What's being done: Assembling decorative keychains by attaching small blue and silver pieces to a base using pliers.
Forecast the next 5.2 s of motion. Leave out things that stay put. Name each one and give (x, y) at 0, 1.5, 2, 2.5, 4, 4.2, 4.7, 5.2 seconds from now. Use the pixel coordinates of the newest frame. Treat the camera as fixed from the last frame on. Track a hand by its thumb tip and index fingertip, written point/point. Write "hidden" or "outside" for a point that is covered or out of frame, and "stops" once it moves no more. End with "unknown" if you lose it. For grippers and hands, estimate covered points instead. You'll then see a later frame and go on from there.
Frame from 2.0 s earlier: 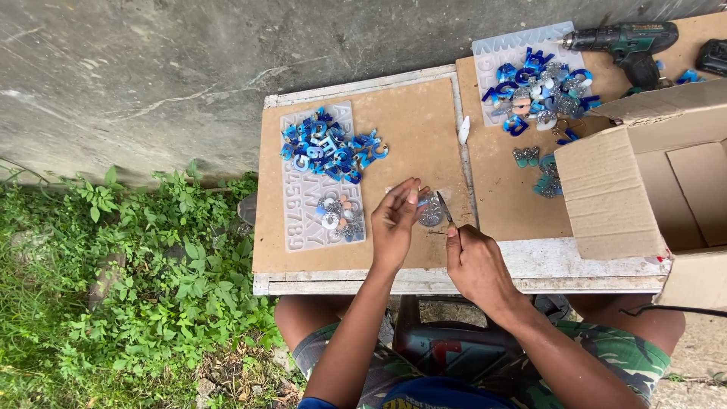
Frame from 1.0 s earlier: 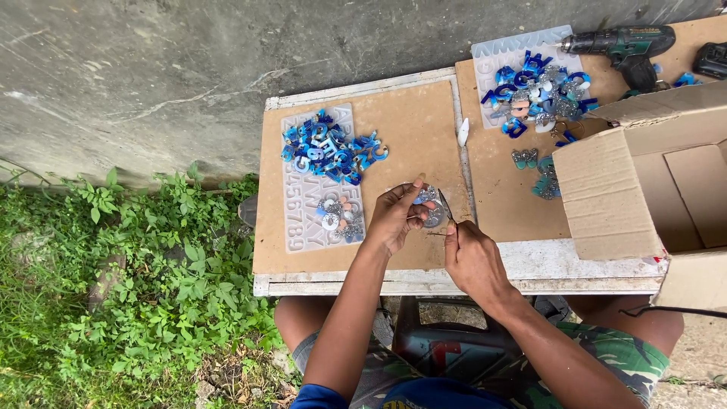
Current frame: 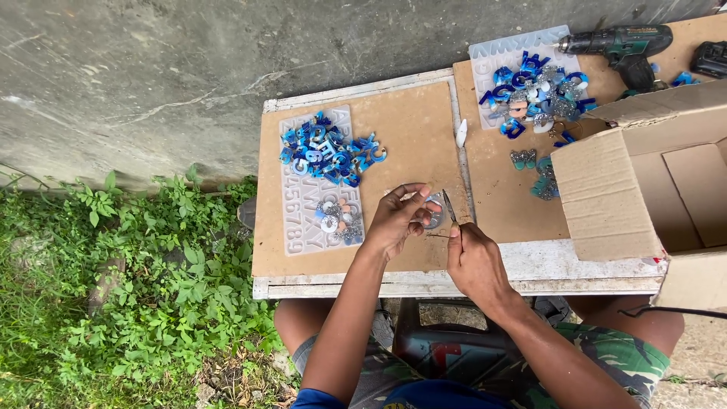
left hand: (426, 188)/(428, 188) (427, 183)/(438, 216) (435, 198)/(440, 190) (431, 187)/(434, 210) (422, 193)/(430, 203) (422, 194)/(430, 206) (424, 195)/(432, 206) (426, 202)/(431, 192)
right hand: (457, 230)/(452, 241) (455, 232)/(452, 240) (461, 228)/(454, 242) (457, 231)/(451, 240) (463, 223)/(451, 227) (459, 221)/(448, 224) (458, 221)/(452, 229) (459, 225)/(453, 242)

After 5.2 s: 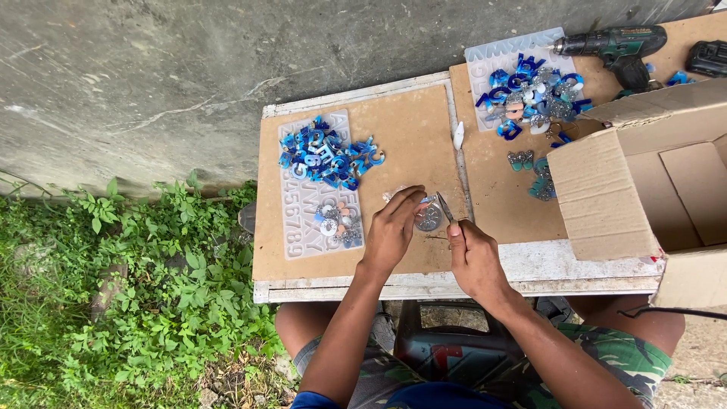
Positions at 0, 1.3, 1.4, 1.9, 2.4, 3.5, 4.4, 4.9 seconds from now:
left hand: (424, 205)/(429, 195) (410, 180)/(429, 215) (422, 182)/(427, 209) (434, 203)/(433, 203) (430, 204)/(432, 199) (432, 207)/(426, 196) (431, 199)/(437, 210) (436, 206)/(434, 201)

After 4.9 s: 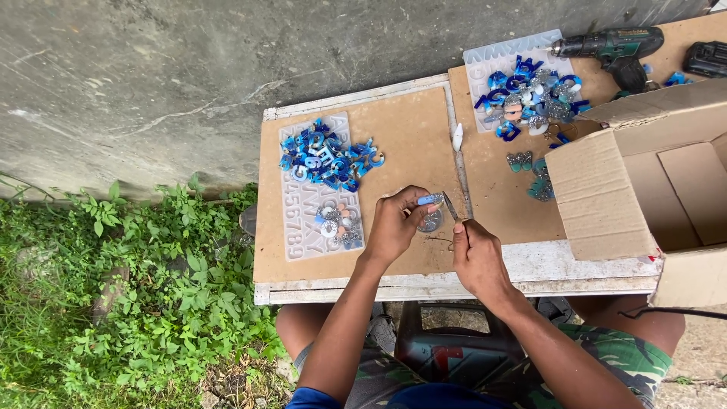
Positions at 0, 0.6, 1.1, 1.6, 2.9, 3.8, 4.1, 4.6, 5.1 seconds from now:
black and yellow needle-nose pliers: (454, 216) (455, 216) (452, 214) (482, 205) (467, 213) (476, 202) (503, 208) (509, 201) (509, 201)
blue and silver glitter letter charm: (428, 200) (431, 198) (429, 200) (420, 200) (437, 212) (440, 208) (438, 208) (390, 208) (396, 212)
thin bent wire: (441, 240) (441, 240) (441, 240) (441, 240) (441, 240) (441, 240) (441, 240) (441, 240) (420, 228)
left hand: (435, 207)/(433, 202) (432, 203)/(435, 199) (427, 203)/(430, 201) (422, 203)/(419, 198) (425, 213)/(435, 208) (440, 217)/(432, 210) (438, 216)/(431, 211) (387, 213)/(385, 211) (394, 220)/(394, 216)
right hand: (460, 225)/(457, 243) (461, 225)/(458, 246) (460, 222)/(444, 227) (484, 211)/(477, 222) (469, 225)/(470, 231) (482, 206)/(474, 217) (498, 208)/(507, 217) (473, 226)/(477, 222) (446, 245)/(445, 239)

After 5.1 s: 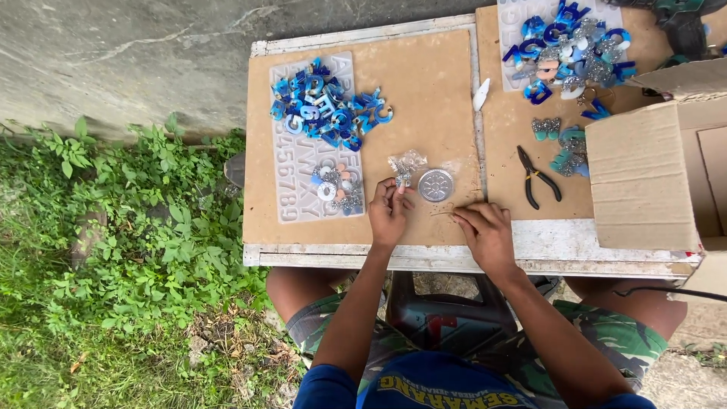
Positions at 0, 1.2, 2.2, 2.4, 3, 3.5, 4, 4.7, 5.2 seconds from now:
blue and silver glitter letter charm: (402, 178) (417, 188) (446, 193) (447, 193) (414, 182) (411, 189) (428, 191) stops
thin bent wire: (449, 214) (462, 181) (478, 193) (477, 194) (467, 190) (462, 196) (474, 197) (474, 203) (473, 203)
left hand: (400, 187)/(400, 183) (404, 186)/(418, 190) (437, 189)/(455, 189) (437, 190)/(454, 191) (411, 184)/(413, 174) (414, 196)/(407, 190) (429, 194)/(423, 192) stops
right hand: (455, 218)/(454, 212) (477, 181)/(469, 184) (488, 193)/(481, 192) (487, 193)/(480, 193) (476, 188)/(471, 192) (462, 196)/(458, 200) (480, 190)/(473, 191) (471, 196)/(469, 196) (470, 196)/(468, 196)

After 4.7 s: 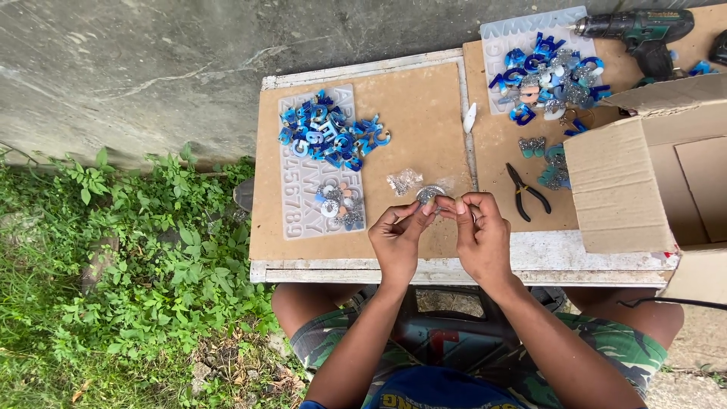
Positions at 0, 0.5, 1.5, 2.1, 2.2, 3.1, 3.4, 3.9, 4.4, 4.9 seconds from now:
blue and silver glitter letter charm: (428, 203) (428, 203) (410, 207) (412, 209) (413, 208) (421, 208) (421, 207) (420, 207) (426, 204) (432, 200)
thin bent wire: (454, 202) (454, 202) (453, 206) (455, 204) (458, 206) (452, 201) (452, 200) (453, 200) (467, 193) (458, 189)
left hand: (428, 207)/(422, 206) (428, 207)/(422, 206) (403, 201)/(416, 212) (406, 204)/(419, 215) (406, 204)/(419, 215) (413, 203)/(429, 209) (413, 203)/(431, 207) (412, 202)/(430, 207) (416, 210)/(420, 210) (425, 211)/(423, 207)
right hand: (462, 206)/(459, 206) (461, 206)/(459, 206) (458, 212)/(455, 209) (462, 206)/(458, 207) (466, 201)/(461, 202) (452, 203)/(447, 204) (452, 202)/(448, 204) (456, 202)/(452, 205) (471, 196)/(470, 196) (472, 196)/(472, 196)

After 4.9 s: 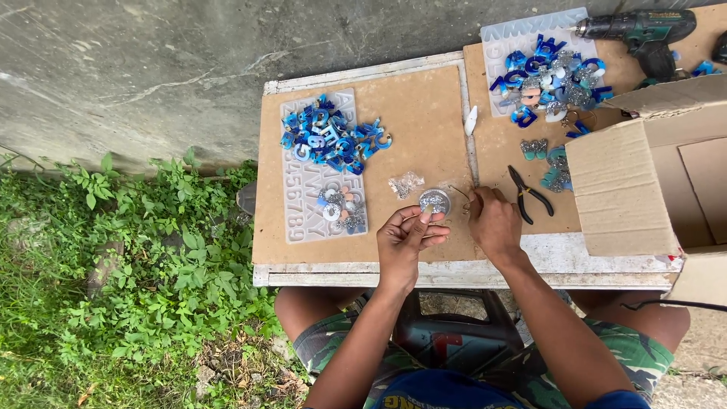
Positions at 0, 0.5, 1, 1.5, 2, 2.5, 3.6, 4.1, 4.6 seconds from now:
blue and silver glitter letter charm: (433, 203) (440, 216) (469, 249) (514, 105) (558, 70) (565, 72) hidden hidden hidden
left hand: (426, 214)/(425, 211) (439, 222)/(430, 215) (438, 232)/(428, 217) (418, 244)/(403, 218) (419, 246)/(405, 221) (418, 248)/(405, 228) (418, 242)/(401, 220) (325, 208)/(302, 197) (334, 200)/(332, 195)
right hand: (474, 198)/(474, 198) (446, 222)/(447, 197) (475, 244)/(473, 240) (513, 116)/(524, 113) (565, 70)/(569, 66) (572, 75)/(575, 76) (451, 238)/(458, 219) (456, 244)/(462, 220) (456, 243)/(461, 221)

